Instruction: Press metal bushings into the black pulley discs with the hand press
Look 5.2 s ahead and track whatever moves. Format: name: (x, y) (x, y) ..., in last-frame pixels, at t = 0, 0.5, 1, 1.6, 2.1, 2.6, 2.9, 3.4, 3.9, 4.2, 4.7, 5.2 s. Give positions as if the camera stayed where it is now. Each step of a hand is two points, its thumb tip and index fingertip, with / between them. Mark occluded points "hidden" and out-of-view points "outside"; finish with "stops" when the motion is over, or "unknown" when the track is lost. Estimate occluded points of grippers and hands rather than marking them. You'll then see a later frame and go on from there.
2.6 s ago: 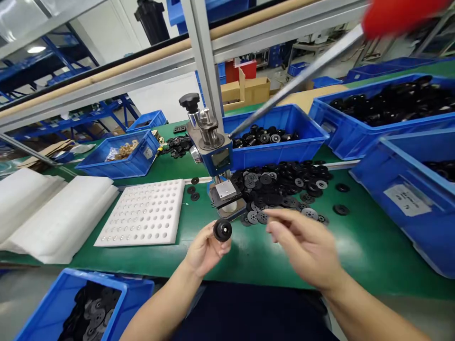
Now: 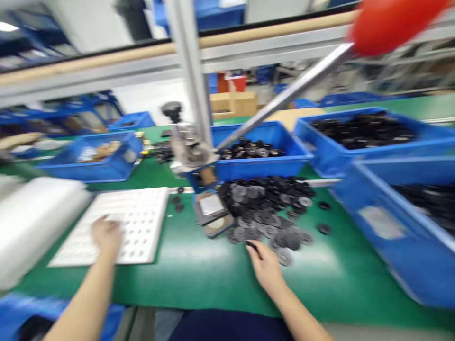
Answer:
metal bushing with white tip: hidden (179, 239) (229, 259) (224, 260) (224, 255) (224, 256) (223, 257) (223, 256) (224, 258) (224, 259) stops
large black pulley disc: (252, 246) (246, 245) (235, 256) (226, 256) (224, 256) (224, 256) (223, 257) (223, 256) (223, 259) (224, 260) stops
small black pulley disc: hidden hidden hidden hidden hidden (276, 207) (276, 207) (246, 254) (251, 264) (248, 262) stops
right hand: (241, 245)/(234, 241) (246, 251)/(244, 244) (238, 259)/(229, 249) (241, 271)/(230, 252) (242, 218)/(241, 214) (272, 206)/(272, 203) (273, 205)/(272, 201) (243, 259)/(237, 253) (245, 271)/(248, 251) (248, 269)/(246, 248) (241, 266)/(246, 251) (245, 265)/(244, 252)

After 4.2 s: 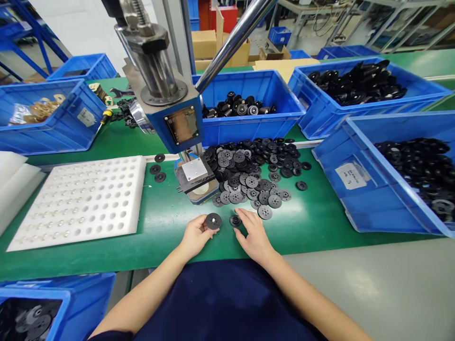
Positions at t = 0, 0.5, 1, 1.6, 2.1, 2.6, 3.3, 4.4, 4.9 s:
press lever with red knob: (233, 43) (233, 43) (233, 43) (233, 43) (233, 43) (233, 43) (233, 43) (233, 43) (255, 111)
metal bushing with white tip: (213, 221) (215, 223) (215, 222) hidden hidden hidden (185, 207) (186, 157) hidden
large black pulley disc: (213, 222) (214, 223) (215, 223) (214, 225) (212, 228) (211, 228) (196, 204) (189, 164) (190, 162)
small black pulley disc: (235, 221) (234, 219) (234, 219) (217, 225) (215, 228) (213, 228) (203, 201) (195, 169) (195, 167)
left hand: (218, 229)/(216, 225) (218, 229)/(216, 227) (218, 228)/(216, 227) (214, 230)/(218, 224) (216, 230)/(220, 225) (212, 229)/(218, 224) (193, 213)/(188, 204) (197, 164)/(194, 158) (195, 163)/(195, 161)
right hand: (236, 226)/(234, 209) (229, 225)/(233, 212) (233, 224)/(232, 213) (216, 231)/(215, 219) (213, 234)/(214, 224) (211, 234)/(213, 225) (236, 213)/(232, 216) unknown

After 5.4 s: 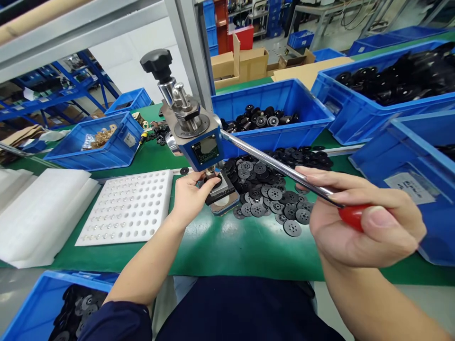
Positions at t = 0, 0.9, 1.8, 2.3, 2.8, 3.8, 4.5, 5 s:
press lever with red knob: (291, 173) (271, 175) (262, 172) (263, 55) stops
metal bushing with white tip: hidden hidden hidden (202, 205) (224, 238) hidden hidden hidden
large black pulley disc: (212, 178) (209, 177) (209, 177) (211, 205) (222, 239) (235, 247) stops
small black pulley disc: (216, 183) (214, 182) (215, 181) (215, 204) (224, 238) (238, 247) stops
left hand: (217, 178)/(216, 176) (217, 178)/(209, 173) (218, 176)/(209, 171) (214, 205)/(206, 199) (230, 243)/(223, 236) (228, 242)/(235, 246) (229, 244)/(234, 247) (232, 247)/(235, 242)
right hand: (364, 205)/(342, 201) (319, 211)/(304, 193) (308, 205)/(293, 197) (295, 284)/(280, 266) unknown

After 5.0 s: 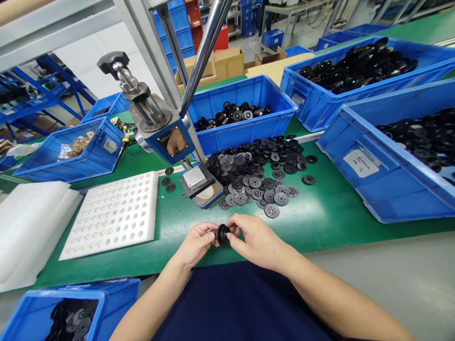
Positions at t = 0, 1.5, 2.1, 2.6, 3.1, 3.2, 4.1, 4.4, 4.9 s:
blue and steel hand press: (168, 139) (175, 139) (173, 140) (162, 143) stops
right hand: (230, 232)/(227, 231) (212, 203)/(214, 180) (210, 202)/(217, 185) (205, 203)/(212, 185) (219, 206)/(223, 194) (218, 210)/(223, 195) (226, 210)/(227, 203) (222, 211)/(228, 201) (231, 216)/(231, 207)

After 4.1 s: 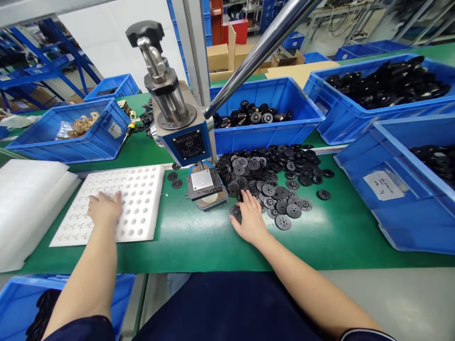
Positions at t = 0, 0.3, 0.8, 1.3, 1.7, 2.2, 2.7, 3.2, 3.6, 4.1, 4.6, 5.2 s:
metal bushing with white tip: hidden hidden hidden hidden (115, 202) (207, 230) (223, 233) (223, 232) (222, 230) (221, 229) (220, 225) (218, 225)
large black pulley disc: (237, 213) (239, 214) (241, 218) (244, 221) (246, 221) (241, 217) (227, 229) (223, 228) (222, 229) (221, 229) (220, 226) (218, 226)
right hand: (233, 215)/(235, 208) (229, 215)/(236, 205) (238, 221)/(239, 212) (240, 221)/(240, 217) (243, 221)/(238, 215) (241, 220)/(237, 212) (231, 231)/(223, 225) (226, 243)/(220, 227) (222, 259)/(219, 227) (240, 215)/(238, 199) (276, 176)/(276, 171) (268, 179)/(265, 176)

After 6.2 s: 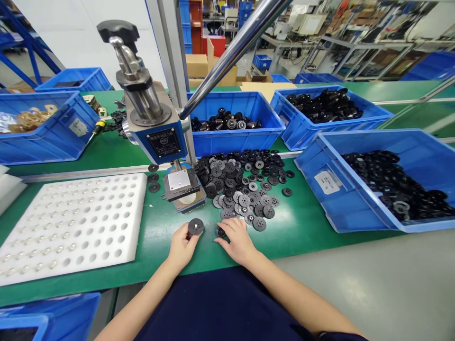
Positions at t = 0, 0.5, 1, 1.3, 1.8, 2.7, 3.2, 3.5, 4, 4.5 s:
small black pulley disc: (222, 231) (221, 229) (212, 235) (212, 236) (212, 236) (213, 235) (213, 236) (212, 237) (212, 237) (203, 232)
right hand: (215, 238)/(216, 224) (216, 236)/(220, 223) (208, 244)/(211, 230) (207, 245)/(210, 229) (208, 243)/(210, 229) (208, 243)/(210, 230) (207, 244)/(210, 228) (205, 248)/(211, 232) (208, 246)/(210, 232) (200, 238)/(201, 223)

